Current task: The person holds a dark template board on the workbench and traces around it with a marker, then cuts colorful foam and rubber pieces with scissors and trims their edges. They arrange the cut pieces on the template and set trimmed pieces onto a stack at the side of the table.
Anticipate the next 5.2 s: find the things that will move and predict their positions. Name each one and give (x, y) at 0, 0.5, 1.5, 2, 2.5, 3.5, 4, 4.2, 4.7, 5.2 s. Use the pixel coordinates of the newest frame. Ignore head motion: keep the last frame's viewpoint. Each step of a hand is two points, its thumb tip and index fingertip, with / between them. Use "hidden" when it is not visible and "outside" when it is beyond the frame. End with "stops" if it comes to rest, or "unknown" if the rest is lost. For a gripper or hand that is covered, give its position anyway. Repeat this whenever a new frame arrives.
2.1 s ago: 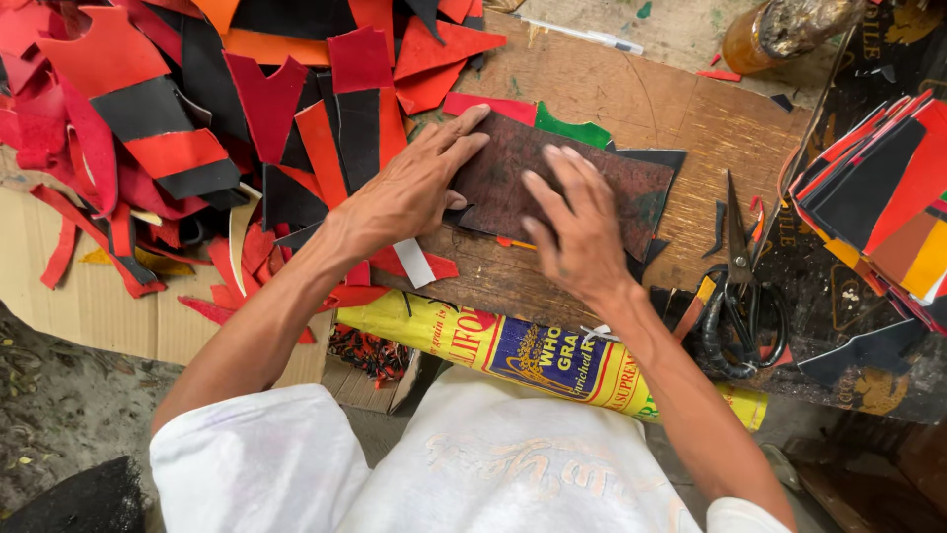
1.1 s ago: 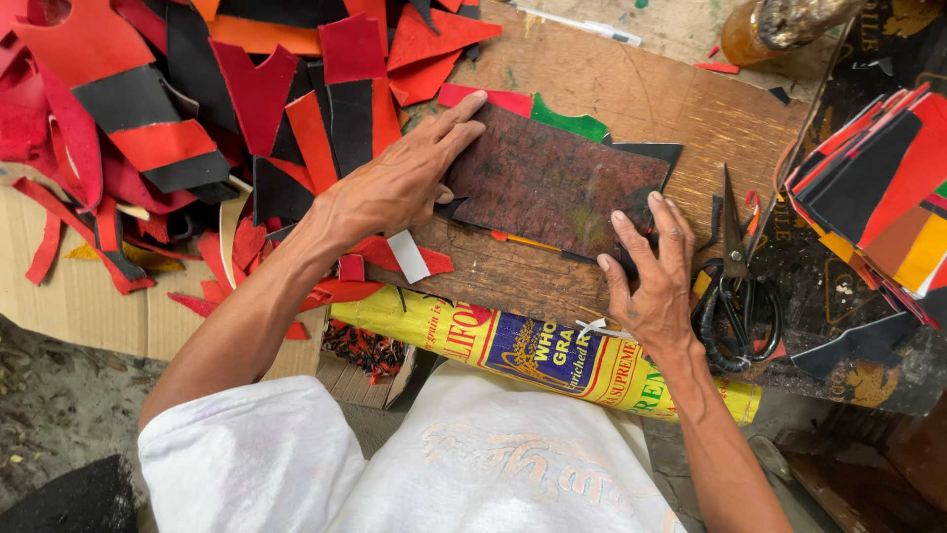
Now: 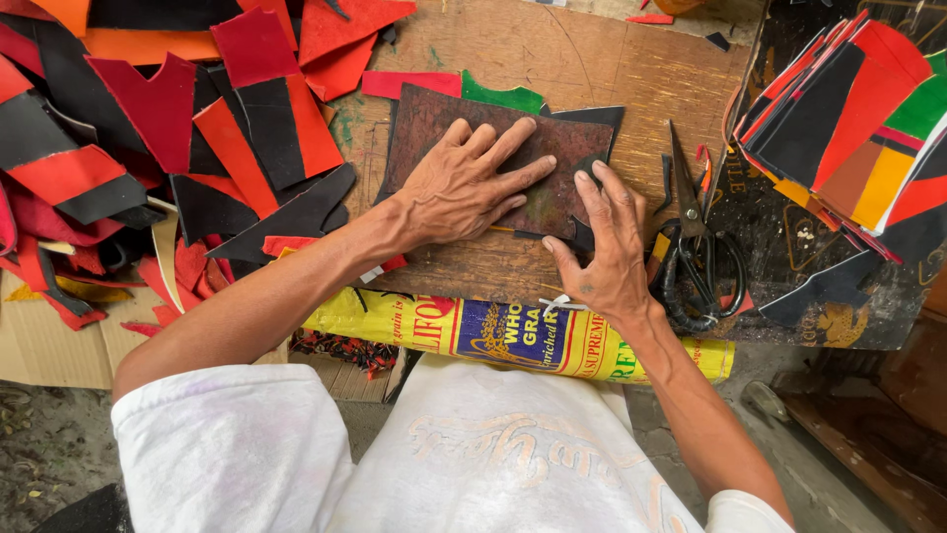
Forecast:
dark brown template board: (499, 163) (509, 161) (529, 122) (547, 108) (538, 109) (527, 97) (543, 100) (546, 105) (541, 111) (534, 108)
left hand: (519, 200)/(550, 158) (527, 182)/(543, 141) (558, 168)/(588, 109) (576, 154)/(605, 99) (565, 155)/(598, 97) (555, 146)/(586, 86) (576, 152)/(602, 91) (580, 157)/(607, 97) (574, 170)/(600, 104) (563, 145)/(591, 99)
right hand: (548, 241)/(578, 173) (565, 92)/(563, 78) (645, 180)/(656, 147) (656, 186)/(680, 132) (590, 194)/(631, 132) (561, 177)/(612, 112) (663, 162)/(693, 111) (643, 172)/(665, 123) (645, 162)/(663, 108) (645, 54)/(640, 47)

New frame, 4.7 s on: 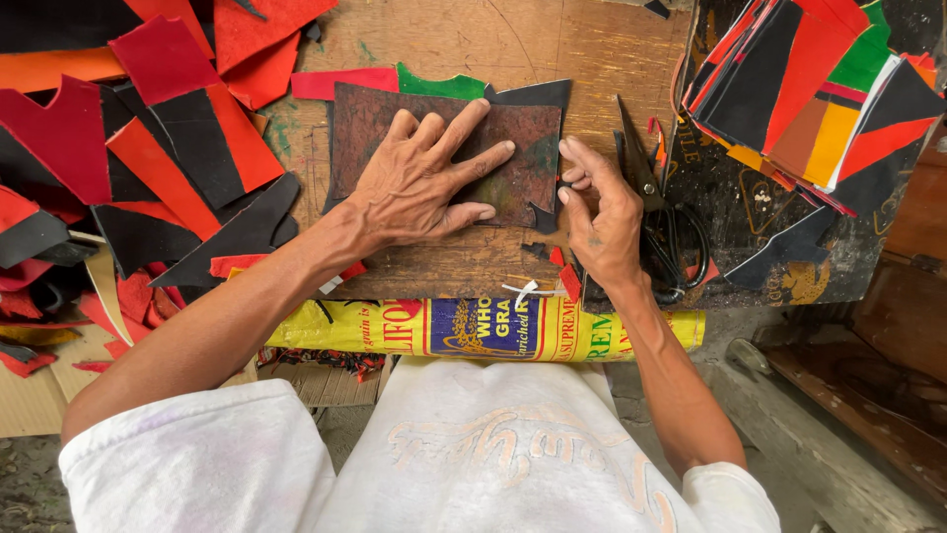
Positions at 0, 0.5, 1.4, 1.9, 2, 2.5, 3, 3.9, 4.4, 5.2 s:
dark brown template board: (445, 157) (437, 155) (430, 149) (423, 150) (422, 149) (412, 153) (382, 166) (379, 197) (434, 186) (481, 151)
left hand: (490, 215)/(507, 144) (475, 191)/(496, 140) (475, 202)/(492, 135) (469, 205)/(486, 134) (468, 206)/(485, 135) (458, 206)/(472, 135) (424, 224)/(433, 151) (318, 237)/(328, 174) (348, 210)/(364, 158) outside
right hand: (566, 195)/(573, 141) (548, 85)/(541, 79) (547, 200)/(547, 172) (555, 194)/(560, 131) (557, 188)/(557, 129) (522, 204)/(514, 159) (466, 213)/(458, 169) (359, 241)/(376, 162) (372, 242)/(408, 150) (433, 196)/(481, 103)

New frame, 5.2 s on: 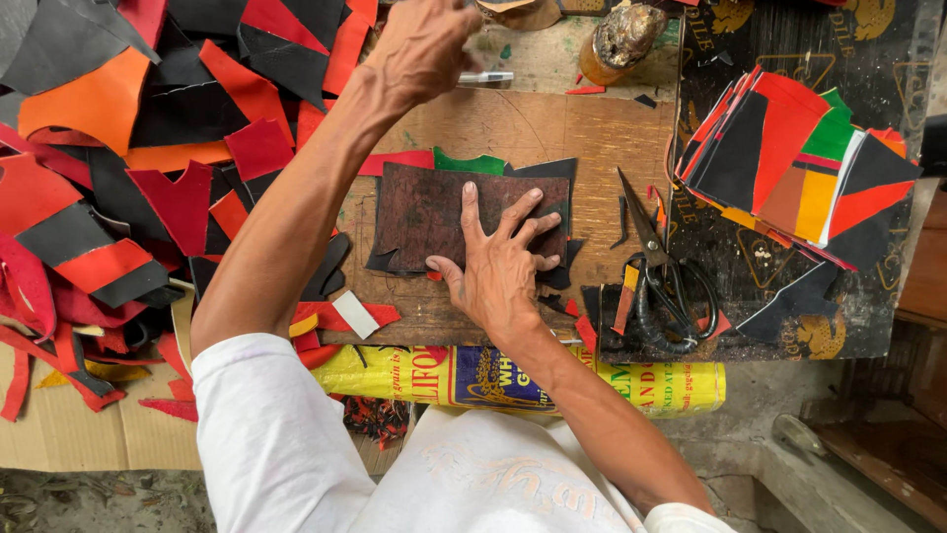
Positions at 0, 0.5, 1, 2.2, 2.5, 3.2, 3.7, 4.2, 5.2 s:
dark brown template board: (471, 221) (488, 238) (491, 272) (476, 275) (475, 274) (476, 272) (475, 270) (472, 267) (479, 258)
white marker pen: (482, 77) (479, 80) (474, 83) (574, 259) (568, 256) (571, 275) (575, 278) (568, 255) (566, 207)
left hand: (477, 49)/(472, 27) (529, 112)/(521, 121) (525, 128)/(522, 132) (554, 319)/(569, 323) (549, 314)/(562, 310) (549, 304)/(568, 305) (555, 307)/(575, 307) (547, 299)/(563, 297) (568, 270)/(581, 264)
right hand: (429, 259)/(470, 182) (448, 271)/(490, 199) (449, 306)/(492, 233) (447, 305)/(469, 262) (443, 298)/(473, 255) (433, 297)/(482, 245) (433, 307)/(472, 253) (439, 296)/(467, 246) (457, 293)/(484, 235)

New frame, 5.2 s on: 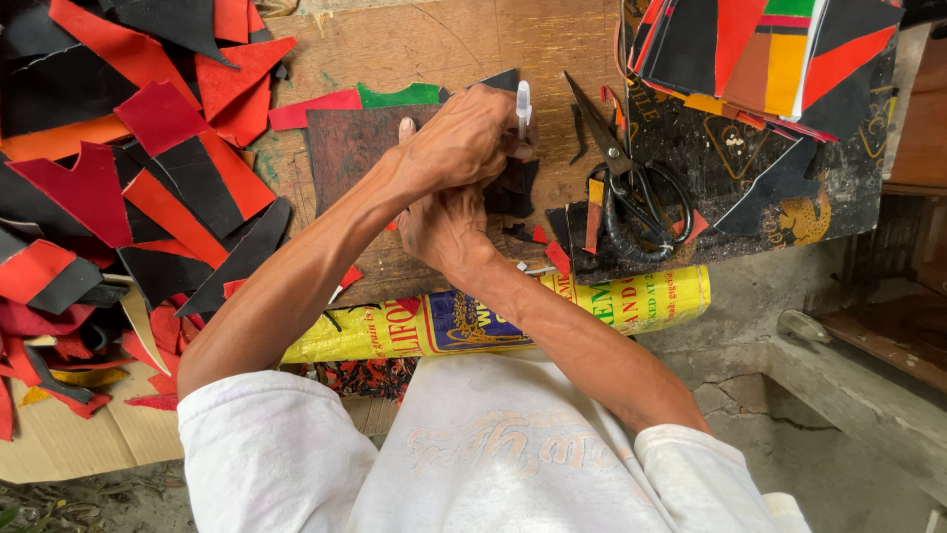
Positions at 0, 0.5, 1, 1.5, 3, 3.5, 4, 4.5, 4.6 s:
dark brown template board: (413, 160) (410, 119) (412, 105) (411, 109) (386, 115) (390, 125) (387, 123) (373, 126) (370, 128)
white marker pen: (524, 111) (522, 72) outside (476, 32) (286, 50) (262, 51) (270, 49) (220, 73) (222, 81)
left hand: (506, 152)/(519, 143) (498, 107)/(518, 88) (485, 32)/(504, 9) (467, 56)/(481, 42) (317, 63)/(314, 56) (310, 64)/(309, 61) (310, 65)/(305, 60) (257, 75)/(248, 67) (255, 80)/(246, 70)
right hand: (400, 204)/(410, 131) (399, 160)/(405, 82) (378, 149)/(417, 96) (378, 153)/(415, 98) (353, 173)/(348, 87) (357, 184)/(325, 103) (351, 182)/(317, 99) (344, 183)/(302, 102) (342, 184)/(297, 105)

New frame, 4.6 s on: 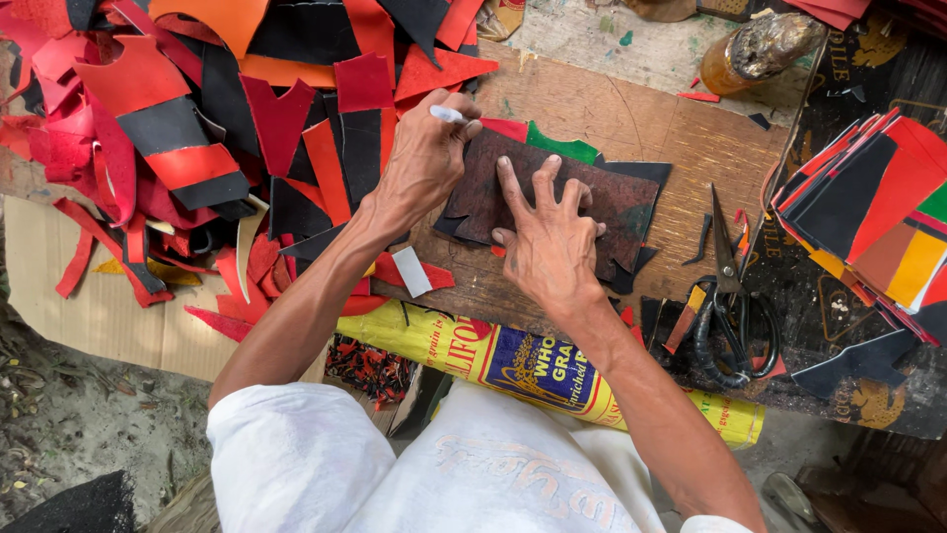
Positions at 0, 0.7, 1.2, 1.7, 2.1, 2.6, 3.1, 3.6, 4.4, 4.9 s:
dark brown template board: (552, 204) (544, 212) (532, 218) (534, 225) stops
white marker pen: (450, 116) (417, 167) (400, 237) (400, 245) (396, 242) (437, 225) (427, 260) (426, 250) (419, 236) (442, 242)
left hand: (477, 126)/(474, 115) (449, 161)/(451, 150) (422, 232)/(421, 223) (419, 244)/(421, 234) (420, 244)/(423, 235) (448, 236)/(447, 230) (441, 264)/(432, 257) (444, 263)/(444, 257) (437, 258)/(435, 252) (436, 261)/(439, 249)
right hand: (498, 238)/(501, 161) (486, 247)/(469, 179) (480, 253)/(460, 186) (457, 258)/(461, 191) (458, 257)/(463, 190) (461, 253)/(465, 187) (462, 255)/(466, 189) (468, 259)/(467, 195) stops

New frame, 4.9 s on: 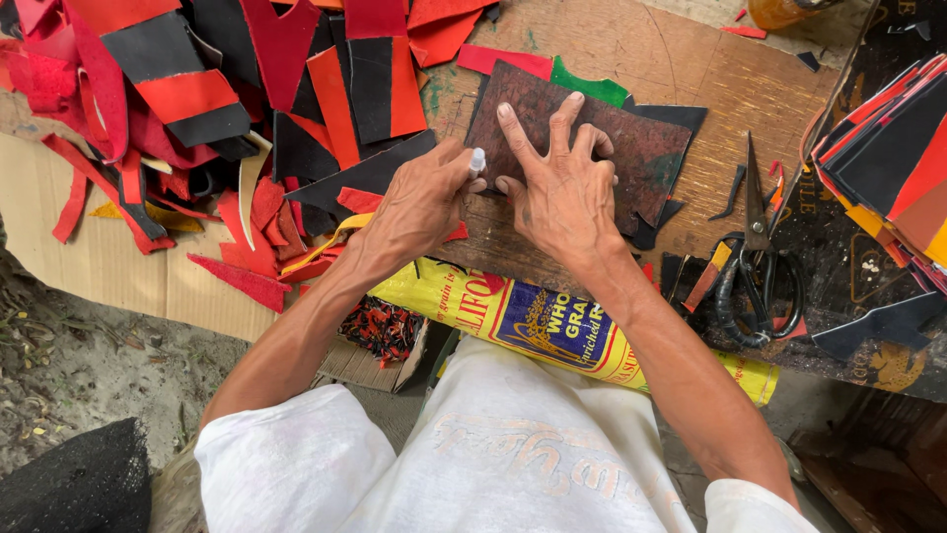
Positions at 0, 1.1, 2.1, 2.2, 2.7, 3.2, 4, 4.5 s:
dark brown template board: (577, 147) (585, 154) (605, 158) (611, 160) (634, 169) (639, 172) stops
white marker pen: (476, 163) (525, 182) (594, 206) (604, 214) (645, 233) (656, 232) (680, 267) (685, 260)
left hand: (469, 184)/(474, 170) (522, 207)/(525, 196) (579, 232)/(590, 213) (578, 238)/(599, 217) (634, 245)/(648, 235) (651, 250)/(668, 241) (671, 278)/(709, 262) (675, 264)/(698, 254)
right hand: (504, 185)/(502, 105) (553, 203)/(542, 135) (605, 222)/(598, 203) (614, 226)/(603, 204) (650, 232)/(643, 209) (687, 246)/(671, 218) (695, 240)/(689, 225) (696, 240)/(684, 228)

